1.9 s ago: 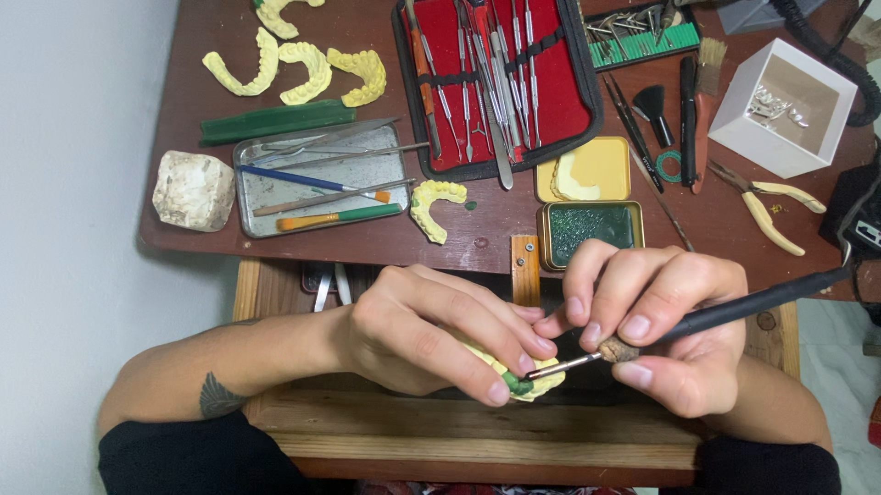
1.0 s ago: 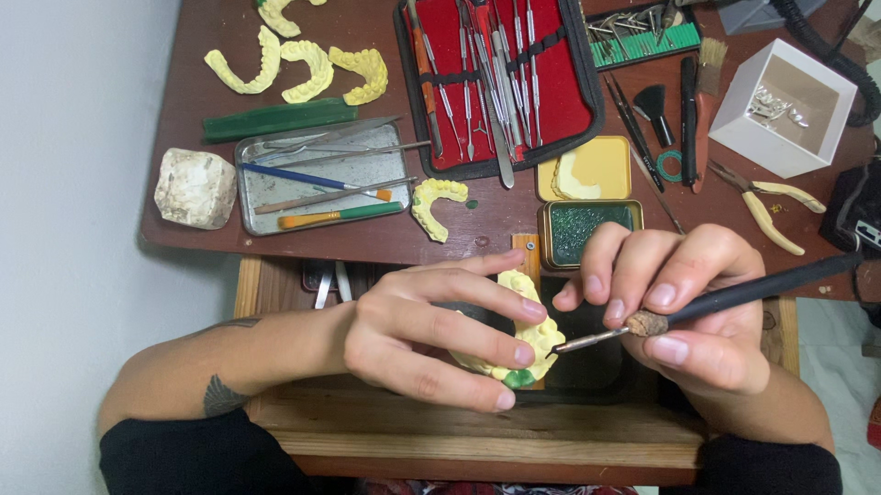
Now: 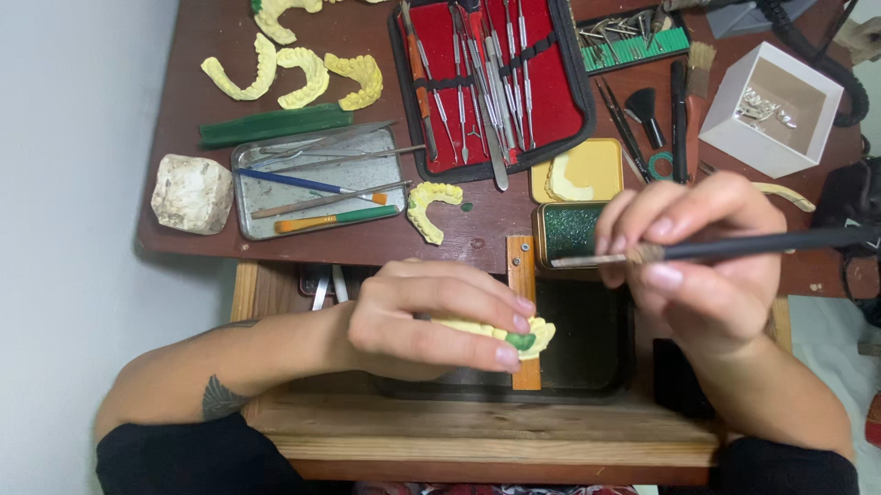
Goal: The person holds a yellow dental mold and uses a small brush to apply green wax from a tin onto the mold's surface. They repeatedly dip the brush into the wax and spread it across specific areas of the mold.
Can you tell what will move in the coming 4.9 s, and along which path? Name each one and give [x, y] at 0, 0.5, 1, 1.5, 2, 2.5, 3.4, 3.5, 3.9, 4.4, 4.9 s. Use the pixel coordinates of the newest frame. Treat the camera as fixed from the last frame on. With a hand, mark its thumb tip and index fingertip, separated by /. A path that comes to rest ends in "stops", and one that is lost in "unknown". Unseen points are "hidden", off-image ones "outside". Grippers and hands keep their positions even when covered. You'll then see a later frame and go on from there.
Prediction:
yellow dental mold with green wax: [512, 337] [518, 281] [526, 285] [527, 300] [525, 308] [518, 315] [524, 309] stops
black-handled wax pen with metal tip: [716, 249] [692, 234] [678, 232] stops
left hand: [498, 354]/[511, 355] [509, 307]/[498, 265] [516, 309]/[513, 283] [518, 325]/[509, 298] [520, 334]/[509, 295] [516, 342]/[505, 295] [515, 329]/[506, 295] [517, 328]/[507, 294] [518, 330]/[511, 297] stops
right hand: [644, 269]/[659, 242] [606, 223]/[623, 219] [595, 220]/[614, 219] stops

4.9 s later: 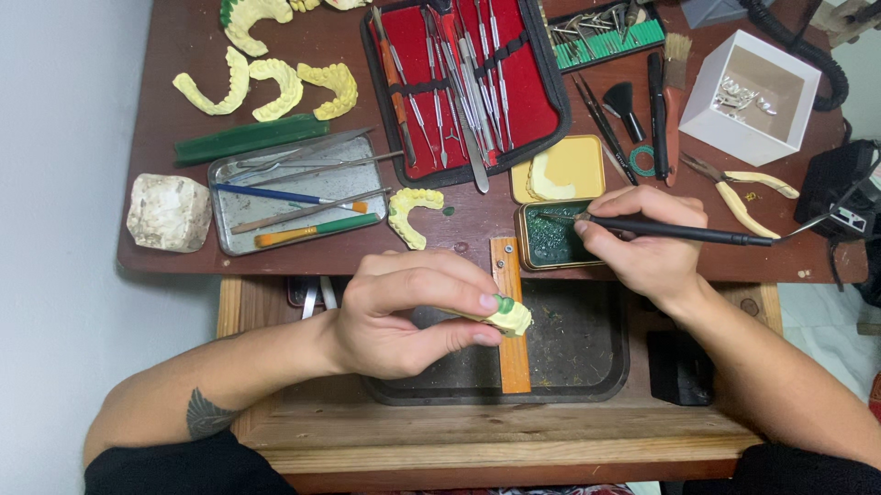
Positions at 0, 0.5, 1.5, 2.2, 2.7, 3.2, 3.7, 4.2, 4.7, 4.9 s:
yellow dental mold with green wax: [505, 318] [506, 317] [498, 325] [498, 337] stops
black-handled wax pen with metal tip: [658, 228] [657, 229] [690, 309] [666, 316] stops
left hand: [499, 339]/[489, 307] [499, 341]/[489, 308] [492, 353]/[473, 324] [497, 360]/[473, 323] [496, 361]/[472, 328] stops
right hand: [579, 216]/[597, 218] [579, 216]/[597, 216] [615, 328]/[646, 293] [601, 332]/[628, 310] [594, 335]/[625, 313] [592, 335]/[618, 313] stops

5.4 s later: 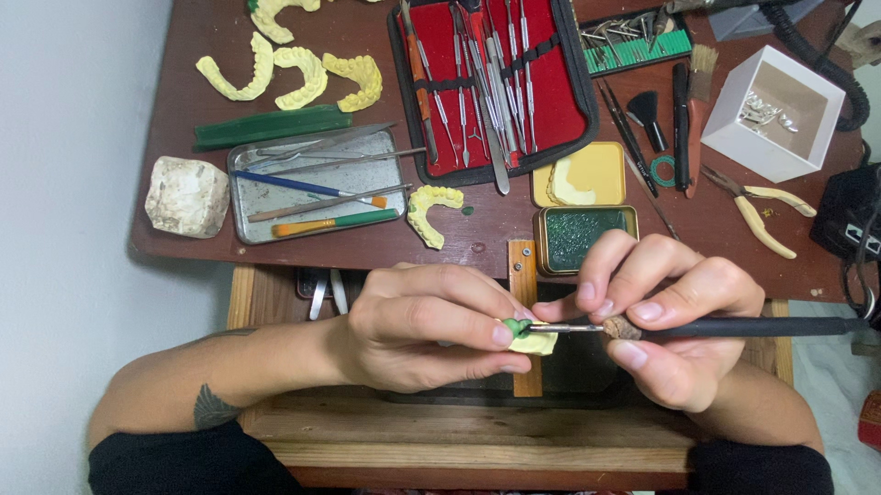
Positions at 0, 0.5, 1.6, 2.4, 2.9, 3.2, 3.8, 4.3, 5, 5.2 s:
left hand: [522, 365]/[507, 336] [521, 367]/[505, 338] [521, 369]/[506, 340] [522, 370]/[506, 341] [522, 370]/[505, 345] [522, 370]/[506, 345] [521, 374]/[505, 349] [522, 373]/[507, 352] stops

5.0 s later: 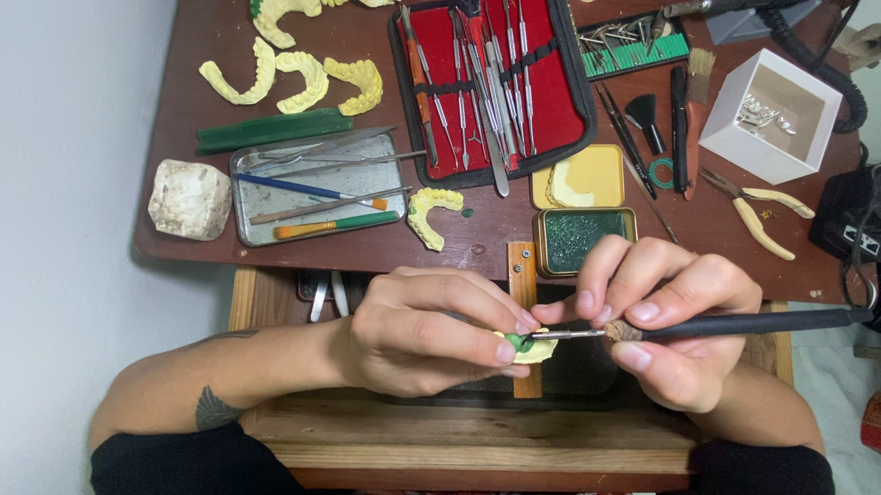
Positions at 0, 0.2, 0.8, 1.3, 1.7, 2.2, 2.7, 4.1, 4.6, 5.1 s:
yellow dental mold with green wax: [529, 351] [530, 350] [529, 351] [529, 353] [529, 355] [530, 353] [525, 343] [519, 307] [540, 336] [510, 305]
black-handled wax pen with metal tip: [702, 326] [704, 327] [703, 327] [703, 326] [703, 328] [703, 326] [721, 301] [727, 251] [701, 247] [703, 250]
left hand: [522, 373]/[509, 355] [523, 373]/[510, 355] [519, 373]/[511, 358] [515, 372]/[512, 359] [507, 371]/[511, 362] [510, 372]/[513, 361] [484, 365]/[507, 376] [524, 336]/[518, 291] [527, 327]/[530, 313] [512, 290]/[528, 254]
right hand: [625, 342]/[647, 320] [625, 341]/[646, 320] [625, 343]/[647, 322] [626, 341]/[646, 320] [628, 345]/[650, 323] [626, 344]/[646, 320] [650, 322]/[676, 290] [630, 241]/[654, 238] [614, 241]/[633, 240] [612, 244]/[631, 245]

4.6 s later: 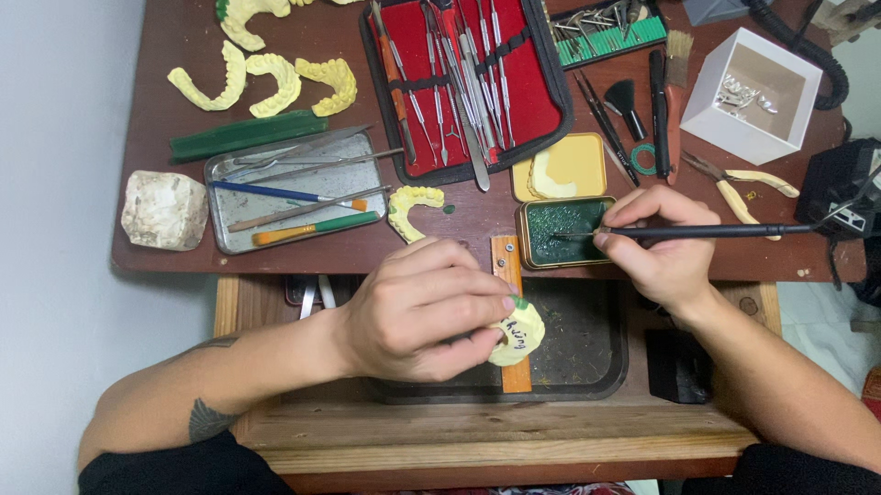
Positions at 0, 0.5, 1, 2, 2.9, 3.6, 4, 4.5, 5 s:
yellow dental mold with green wax: [518, 331] [488, 302] [461, 301] [460, 319] [458, 317] [451, 303] [440, 285] [473, 335] [478, 331]
black-handled wax pen with metal tip: [683, 232] [685, 235] [684, 235] [687, 234] [687, 234] [709, 231] [746, 232] [643, 237] [616, 240]
left hand: [505, 323]/[507, 308] [490, 286]/[504, 249] [477, 317]/[475, 259] [468, 351]/[461, 272] [465, 356]/[460, 277] [474, 328]/[463, 265] [479, 300]/[470, 247] [493, 350]/[477, 283] [493, 325]/[479, 282]
right hand: [597, 230]/[615, 228] [595, 234]/[614, 233] [596, 232]/[616, 234] [598, 233]/[616, 234] [598, 234]/[616, 235] [620, 226]/[640, 225] [696, 220]/[726, 204] [542, 293]/[564, 225] [513, 299]/[544, 226]

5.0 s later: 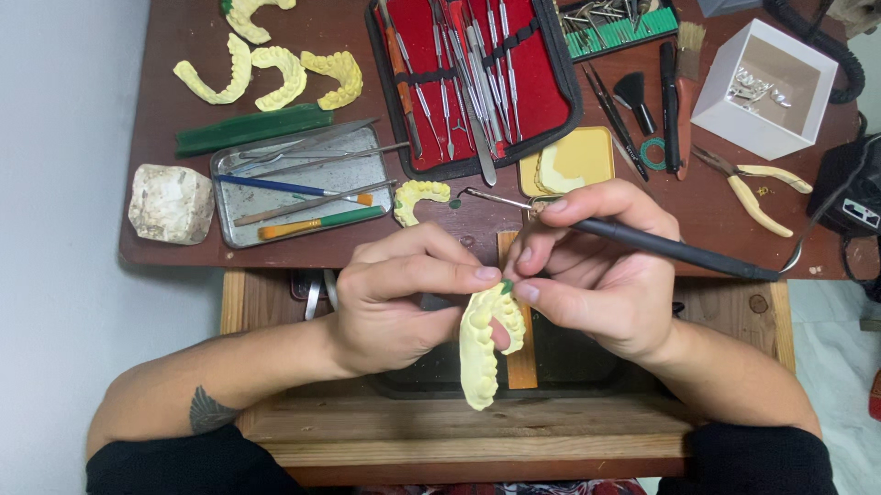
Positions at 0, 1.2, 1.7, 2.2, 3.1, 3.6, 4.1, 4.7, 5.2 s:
yellow dental mold with green wax: [485, 327] [442, 294] [505, 336] [513, 342] [497, 291] [496, 300] [492, 303] [503, 294] [501, 294]
black-handled wax pen with metal tip: [626, 235] [624, 246] [648, 231] [684, 226] [661, 266] [672, 292] [685, 320] [684, 307] [670, 304]
left hand: [500, 321]/[486, 278] [479, 308]/[445, 255] [492, 323]/[481, 292] [478, 324]/[467, 304] [476, 341]/[486, 342] [479, 347]/[485, 346] [466, 333]/[481, 332] [486, 336]/[492, 334] [491, 340]/[490, 335]
right hand: [520, 295]/[553, 221] [525, 317]/[565, 221] [530, 313]/[568, 205] [666, 226]/[646, 191] [603, 312]/[605, 266] [603, 328]/[607, 297] [634, 358]/[641, 325] [632, 341]/[640, 306] [606, 331]/[613, 316]

